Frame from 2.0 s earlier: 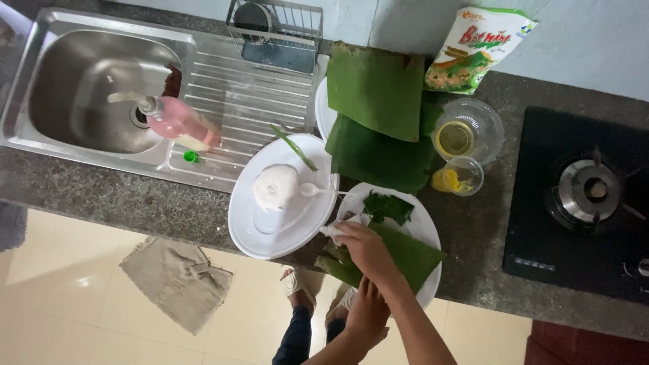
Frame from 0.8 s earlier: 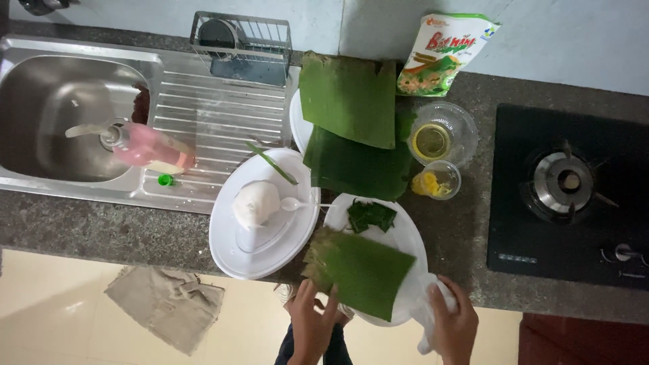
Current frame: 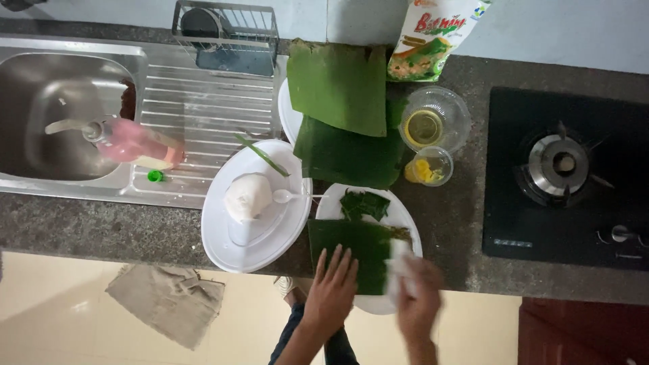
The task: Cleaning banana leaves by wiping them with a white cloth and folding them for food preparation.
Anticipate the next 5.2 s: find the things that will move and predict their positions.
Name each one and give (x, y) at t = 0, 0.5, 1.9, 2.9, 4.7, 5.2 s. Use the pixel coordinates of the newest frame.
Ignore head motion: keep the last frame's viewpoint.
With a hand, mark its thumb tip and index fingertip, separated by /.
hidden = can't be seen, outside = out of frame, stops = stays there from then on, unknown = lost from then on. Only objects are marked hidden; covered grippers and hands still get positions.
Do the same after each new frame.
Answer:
white cloth: (400, 266) (383, 242) (390, 236) (379, 246) (456, 293) (361, 141)
wide banana leaf piece: (357, 253) (360, 251) (357, 249) (360, 249) (366, 228) (291, 214)
left hand: (356, 284)/(357, 261) (348, 274)/(355, 253) (349, 268)/(339, 238) (370, 298)/(365, 265) (321, 262)/(330, 227) (266, 241)/(269, 233)
right hand: (400, 274)/(404, 257) (374, 258)/(374, 240) (382, 258)/(374, 246) (369, 268)/(365, 249) (494, 291)/(490, 274) (372, 130)/(371, 123)

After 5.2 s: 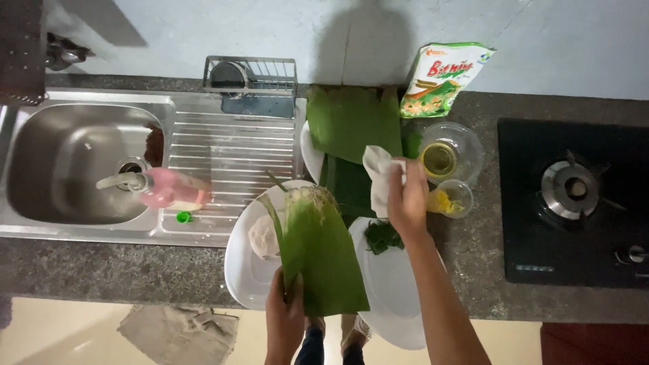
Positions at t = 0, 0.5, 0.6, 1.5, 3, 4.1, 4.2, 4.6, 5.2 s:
white cloth: (381, 177) (373, 167) stops
wide banana leaf piece: (319, 251) (336, 243) (347, 240) (388, 311) (371, 265) (357, 256) (356, 255) (298, 268) (329, 244)
narrow banana leaf strip: hidden hidden hidden hidden hidden hidden hidden (416, 211) (374, 183)
left hand: (298, 279)/(299, 271) (327, 272)/(321, 259) (340, 273)/(328, 251) (373, 248)/(374, 249) (369, 283)/(363, 265) (347, 283)/(338, 258) (345, 283)/(337, 262) (297, 289)/(286, 268) (325, 267)/(316, 248)
right hand: (395, 170)/(392, 162) (378, 263)/(366, 258) (382, 268)/(377, 267) (405, 258)/(402, 229) (404, 275)/(403, 266) (401, 277)/(398, 263) (401, 270)/(398, 265) (434, 222)/(430, 214) (368, 223)/(356, 210)

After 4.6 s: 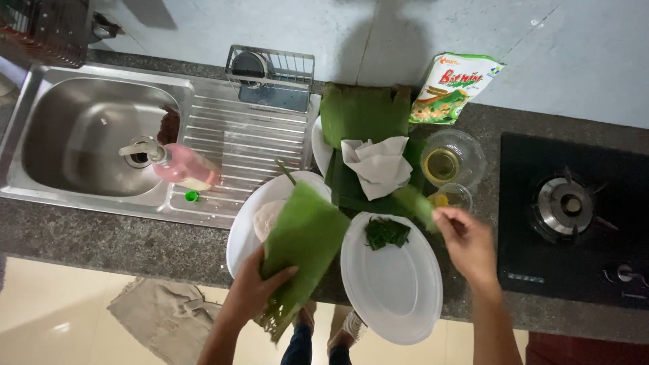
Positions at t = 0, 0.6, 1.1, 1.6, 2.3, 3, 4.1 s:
wide banana leaf piece: (300, 251) (333, 230) (371, 237) (378, 243) (379, 246) (378, 247) (336, 265)
narrow banana leaf strip: (418, 207) (381, 175) stops
left hand: (297, 270)/(288, 251) (327, 250)/(319, 234) (372, 243)/(354, 214) (382, 251)/(360, 217) (382, 252)/(362, 218) (383, 251)/(361, 216) (335, 266)/(335, 247)
right hand: (435, 219)/(431, 212) (372, 212)/(361, 201) (383, 245)/(380, 248) (391, 251)/(391, 246) (393, 252)/(392, 247) (394, 253)/(395, 248) (414, 249)/(414, 246)

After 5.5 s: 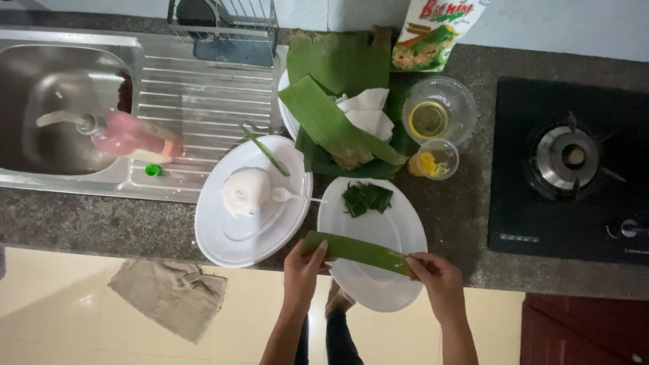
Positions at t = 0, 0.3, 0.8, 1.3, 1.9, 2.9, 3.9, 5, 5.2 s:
banana leaf strip: (360, 252) (362, 255) (365, 249) (369, 243) (351, 237) (333, 235) (374, 240) (371, 239) (373, 233)
left hand: (324, 244)/(326, 240) (325, 250)/(326, 248) (327, 246)/(328, 243) (333, 242)/(334, 246) (318, 239)/(320, 239) (300, 242)/(300, 241) (328, 257)/(328, 248) (345, 259)/(346, 241) (345, 258)/(342, 238)
right hand: (409, 261)/(407, 255) (417, 259)/(415, 253) (421, 248)/(420, 243) (430, 240)/(430, 237) (448, 228)/(459, 211) (453, 235)/(449, 237) (357, 256)/(357, 240) (350, 256)/(355, 237) (331, 238)/(338, 224)

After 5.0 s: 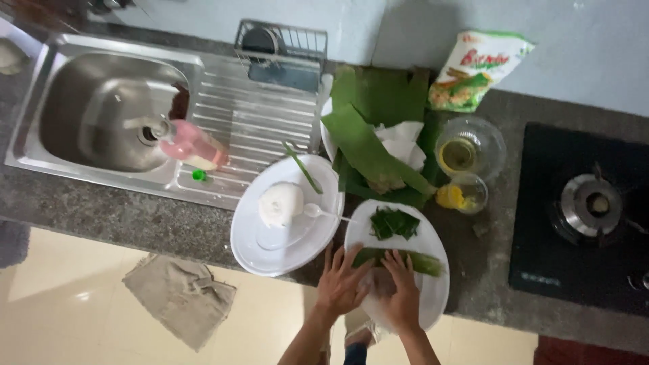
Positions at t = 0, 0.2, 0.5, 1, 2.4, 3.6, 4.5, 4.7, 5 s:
white plastic spoon: (321, 213) (321, 213) (318, 210) (323, 213) (481, 157) (500, 165) (425, 257) (409, 264) (406, 262)
right hand: (375, 275)/(381, 257) (361, 255)/(369, 242) (329, 215)/(330, 215) (339, 220)/(339, 217) (501, 162)/(507, 169) (520, 174)/(517, 174) (434, 278)/(439, 270) (415, 281)/(417, 271) (410, 280)/(414, 271)

